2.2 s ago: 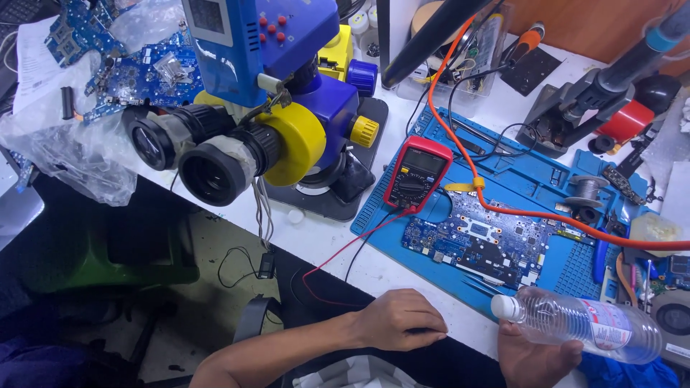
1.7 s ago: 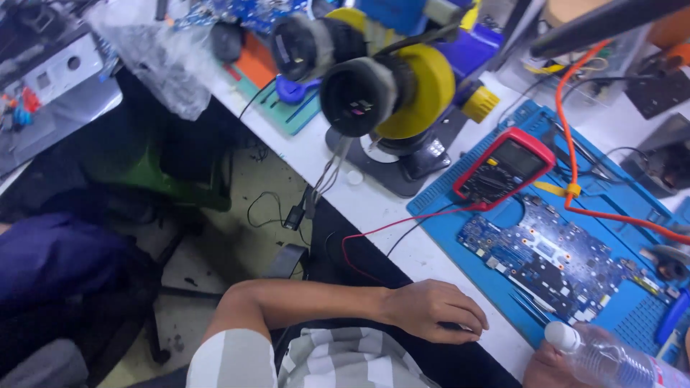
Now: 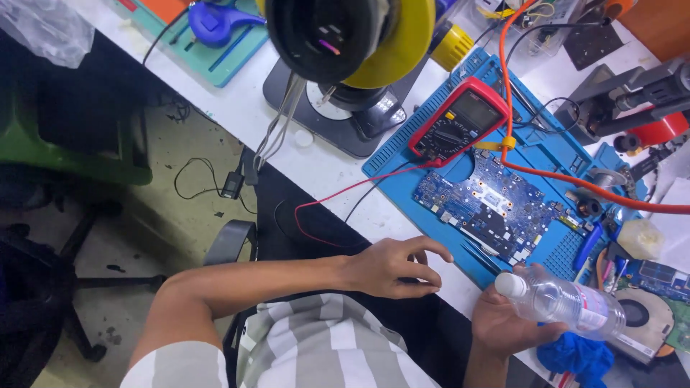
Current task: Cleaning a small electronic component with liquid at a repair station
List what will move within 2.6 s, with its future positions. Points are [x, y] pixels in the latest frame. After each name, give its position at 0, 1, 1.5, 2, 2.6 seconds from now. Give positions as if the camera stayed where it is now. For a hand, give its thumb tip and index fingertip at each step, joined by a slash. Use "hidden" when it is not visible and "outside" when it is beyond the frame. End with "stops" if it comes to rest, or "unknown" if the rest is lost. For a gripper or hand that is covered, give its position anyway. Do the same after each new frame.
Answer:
clear plastic bottle with white cap: [566, 305] [424, 299] [194, 255] [163, 86] [219, 88]
left hand: [434, 290]/[438, 286] [412, 348]/[423, 349] [214, 320]/[216, 307] [200, 73]/[193, 74] [254, 90]/[246, 91]

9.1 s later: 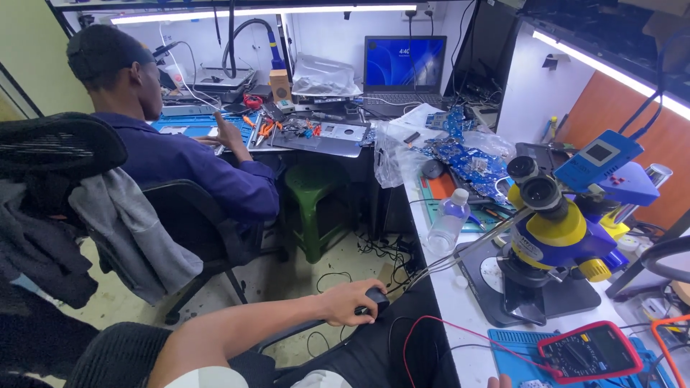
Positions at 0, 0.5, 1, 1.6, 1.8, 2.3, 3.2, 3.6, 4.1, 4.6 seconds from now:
left hand: [372, 320]/[370, 321] [374, 319]/[372, 319] [374, 320]/[372, 321] [374, 319]/[372, 322] [373, 320]/[372, 321] [373, 318]/[371, 320] [415, 377]/[420, 375] [456, 382]/outside [461, 371]/[460, 380] outside

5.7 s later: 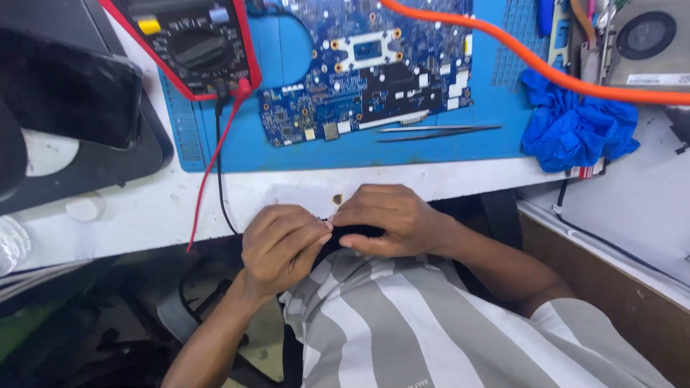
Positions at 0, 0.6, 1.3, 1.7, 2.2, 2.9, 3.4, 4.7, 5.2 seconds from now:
tiny black chip: hidden hidden hidden hidden hidden [286, 202] [288, 200] [303, 220] [305, 230]
left hand: [330, 231]/[333, 227] [325, 226]/[331, 226] [330, 223]/[329, 223] [329, 221]/[332, 221] [323, 224]/[326, 220] [287, 210]/[295, 194] [290, 218]/[295, 196] [304, 240]/[305, 210] [307, 245]/[310, 218]
right hand: [337, 240]/[328, 223] [337, 239]/[328, 224] [342, 239]/[331, 223] [342, 241]/[332, 224] [337, 220]/[334, 212] stops

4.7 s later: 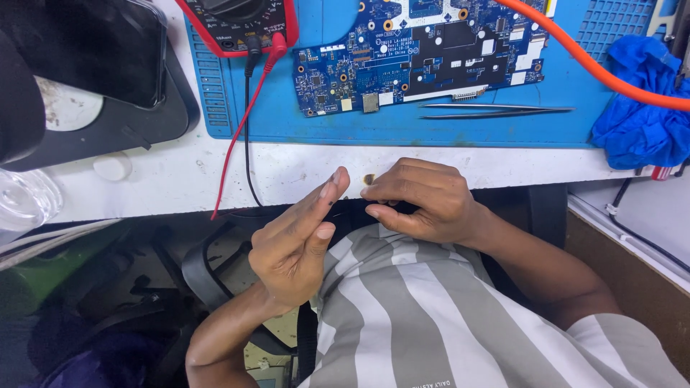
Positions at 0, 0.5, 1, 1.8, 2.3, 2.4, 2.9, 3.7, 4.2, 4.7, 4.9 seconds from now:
tiny black chip: [331, 203] [333, 214] [332, 214] [331, 211] [337, 221] [336, 222] [334, 224] [336, 217] hidden hidden hidden
left hand: [331, 224]/[334, 192] [333, 230]/[339, 201] [332, 234]/[340, 203] [331, 241]/[333, 204] [333, 244]/[336, 207] [333, 244]/[336, 209] [332, 246]/[335, 210] [335, 241]/[338, 206] [345, 232]/[348, 198] [348, 223]/[344, 194] [347, 209]/[347, 189]
right hand: [365, 204]/[360, 197] [366, 203]/[361, 196] [365, 203]/[360, 196] [366, 212]/[366, 195] [366, 212]/[366, 195] [368, 212]/[366, 196] [365, 213]/[362, 197] [369, 222]/[368, 208] [350, 214]/[362, 204] [351, 211]/[349, 196] [354, 202]/[345, 188]

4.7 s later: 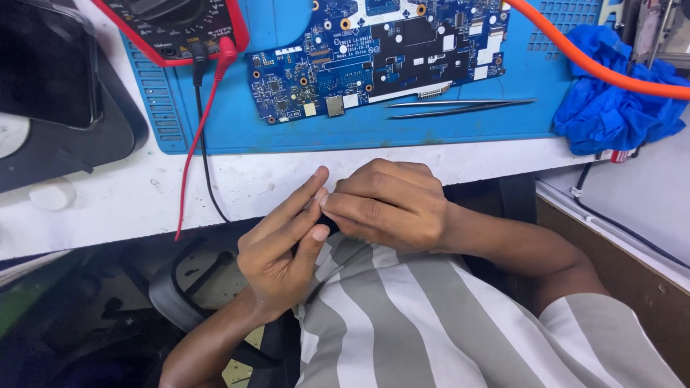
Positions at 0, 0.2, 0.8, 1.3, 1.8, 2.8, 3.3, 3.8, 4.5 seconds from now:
left hand: [326, 227]/[321, 198] [324, 213]/[323, 192] [319, 208]/[325, 198] [315, 207]/[316, 199] [291, 216]/[306, 213] [308, 209]/[316, 205] stops
right hand: [329, 216]/[325, 200] [332, 206]/[321, 192] [334, 215]/[323, 196] [336, 212]/[317, 199] [318, 227]/[302, 212] [320, 219]/[313, 214] stops

